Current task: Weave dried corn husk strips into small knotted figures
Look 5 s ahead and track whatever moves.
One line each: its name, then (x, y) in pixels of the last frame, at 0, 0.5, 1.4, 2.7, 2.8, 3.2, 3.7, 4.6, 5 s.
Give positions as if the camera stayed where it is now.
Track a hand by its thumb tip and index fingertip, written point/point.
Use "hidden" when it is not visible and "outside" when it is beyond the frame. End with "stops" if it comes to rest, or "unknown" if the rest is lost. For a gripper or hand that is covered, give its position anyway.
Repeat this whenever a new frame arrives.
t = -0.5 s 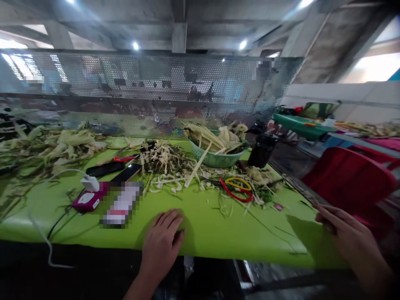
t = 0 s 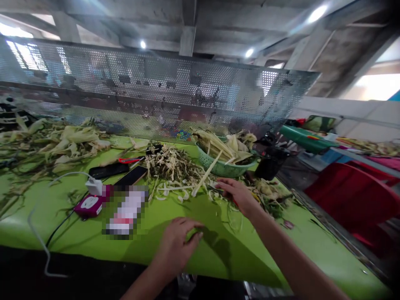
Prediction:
long pale corn husk strips: (207, 173) (208, 166) (203, 162) (207, 167) (205, 167) (204, 166) (203, 165) (204, 168) (203, 172)
left hand: (198, 234)/(205, 228) (195, 186)/(197, 184) (195, 182)/(195, 188) (193, 182)/(191, 187) (193, 182)/(191, 187) (194, 182)/(191, 186) (195, 183)/(193, 187) (199, 183)/(195, 186) (189, 178)/(191, 185)
right hand: (219, 183)/(217, 182) (201, 172)/(200, 172) (199, 177)/(200, 182) (200, 180)/(198, 183) (199, 181)/(196, 182) (198, 184)/(193, 181) (200, 181)/(198, 184) stops

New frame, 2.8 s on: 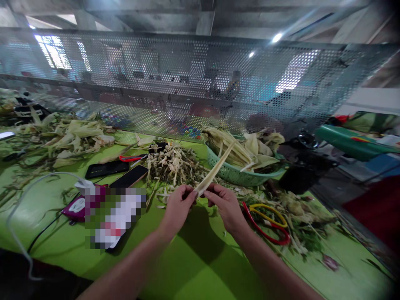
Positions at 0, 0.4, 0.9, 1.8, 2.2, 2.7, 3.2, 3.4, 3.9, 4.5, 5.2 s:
long pale corn husk strips: (214, 172) (212, 171) (212, 169) (213, 174) (211, 179) (206, 176) (204, 172) (205, 172) (212, 178) (184, 165) (204, 181)
left hand: (197, 191)/(195, 196) (198, 191)/(195, 196) (199, 193)/(197, 197) (204, 194)/(200, 196) (192, 186)/(194, 194) (200, 194)/(198, 198) (197, 195)/(197, 196) (197, 194)/(198, 196) (197, 197)/(198, 201) (150, 167)/(146, 171) (200, 197)/(204, 195)
right hand: (204, 192)/(201, 191) (202, 195)/(198, 189) (205, 191)/(203, 194) (204, 190)/(200, 193) (206, 189)/(203, 191) (202, 193)/(202, 194) (202, 195)/(202, 197) (201, 196)/(201, 196) (204, 196)/(203, 197) (254, 172)/(257, 172) (204, 194)/(208, 190)

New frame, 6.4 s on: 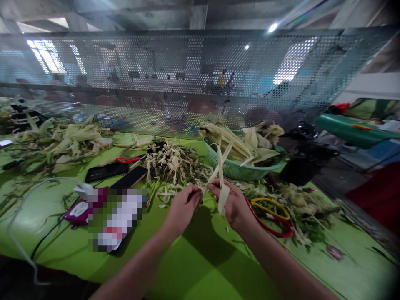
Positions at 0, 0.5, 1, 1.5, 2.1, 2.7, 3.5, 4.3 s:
long pale corn husk strips: (219, 178) (208, 175) (205, 174) (207, 175) (212, 174) (284, 159) (214, 174) (213, 178)
left hand: (201, 193)/(202, 198) (203, 192)/(199, 198) (200, 192)/(198, 194) (200, 194)/(199, 197) (171, 175)/(171, 176) (137, 167)/(134, 169) (206, 195)/(205, 195) (207, 197)/(208, 194)
right hand: (208, 187)/(212, 186) (201, 191)/(204, 190) (201, 194)/(203, 193) (201, 198)/(204, 194) (224, 182)/(228, 178) (263, 164)/(265, 172) (205, 191)/(209, 190) (205, 186)/(196, 185)

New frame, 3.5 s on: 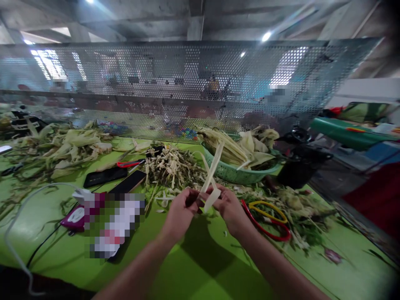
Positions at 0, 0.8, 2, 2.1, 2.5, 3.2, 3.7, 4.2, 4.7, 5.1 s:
long pale corn husk strips: (211, 178) (210, 182) (193, 176) (192, 177) (213, 182) (220, 186) (213, 186) (200, 190) (204, 197) (195, 189)
left hand: (203, 199)/(202, 199) (205, 201)/(206, 198) (206, 197)/(205, 186) (205, 196)/(205, 186) (205, 201)/(206, 212) (202, 203)/(199, 210) (207, 193)/(205, 202) (201, 193)/(203, 202) (203, 196)/(202, 207) (196, 188)/(195, 200)
right hand: (202, 195)/(206, 194) (202, 190)/(194, 189) (214, 184)/(207, 183) (213, 184)/(205, 184) (203, 190)/(202, 191) (219, 183)/(220, 182) (219, 182)/(218, 183) (207, 194)/(197, 188) (207, 195)/(208, 199) (226, 179)/(227, 180)

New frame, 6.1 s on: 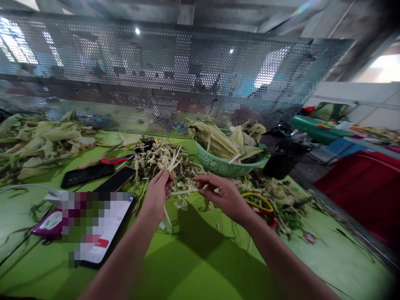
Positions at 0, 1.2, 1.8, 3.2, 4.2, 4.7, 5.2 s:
long pale corn husk strips: (170, 171) (172, 172) (174, 174) (173, 171) (182, 174) (178, 172) (191, 184)
thin corn husk strand: hidden (218, 196) (216, 197) (211, 196) (185, 188) (193, 188) (200, 186)
left hand: (172, 170)/(172, 181) (175, 172)/(173, 182) (176, 173)/(177, 183) (175, 169)/(174, 181) (180, 175)/(179, 188) (178, 174)/(183, 183) (185, 186)/(185, 197)
right hand: (205, 185)/(199, 177) (229, 193)/(226, 193) (220, 183)/(223, 185) (210, 187)/(211, 190) (188, 186)/(187, 184) (196, 186)/(194, 189) (202, 184)/(199, 186)

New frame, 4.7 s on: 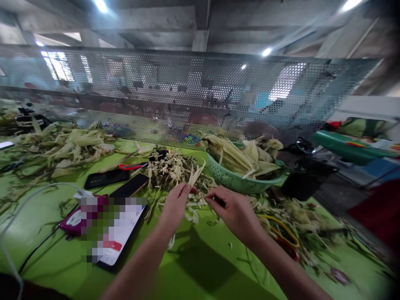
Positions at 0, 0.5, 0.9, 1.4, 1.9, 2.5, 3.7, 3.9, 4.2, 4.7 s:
long pale corn husk strips: (191, 183) (203, 196) (229, 229) (195, 186) (225, 220) (199, 191) (202, 190) (203, 189) (207, 192) (211, 194)
thin corn husk strand: (206, 201) (213, 200) (224, 214) (214, 207) (220, 206) (198, 205) (206, 203) (206, 201) hidden hidden
left hand: (191, 185)/(196, 195) (198, 198)/(197, 209) (219, 226)/(217, 243) (194, 188)/(196, 197) (213, 212)/(214, 219) (195, 193)/(193, 202) (193, 194)/(197, 195) (193, 194)/(197, 194) (197, 197)/(200, 197) (206, 201)/(207, 201)
right hand: (209, 199)/(207, 202) (214, 198)/(212, 200) (221, 205)/(222, 206) (210, 202)/(211, 205) (217, 196)/(216, 198) (203, 208)/(196, 207) (209, 203)/(207, 205) (209, 203)/(207, 202) (205, 199)/(203, 200) (212, 195)/(211, 198)

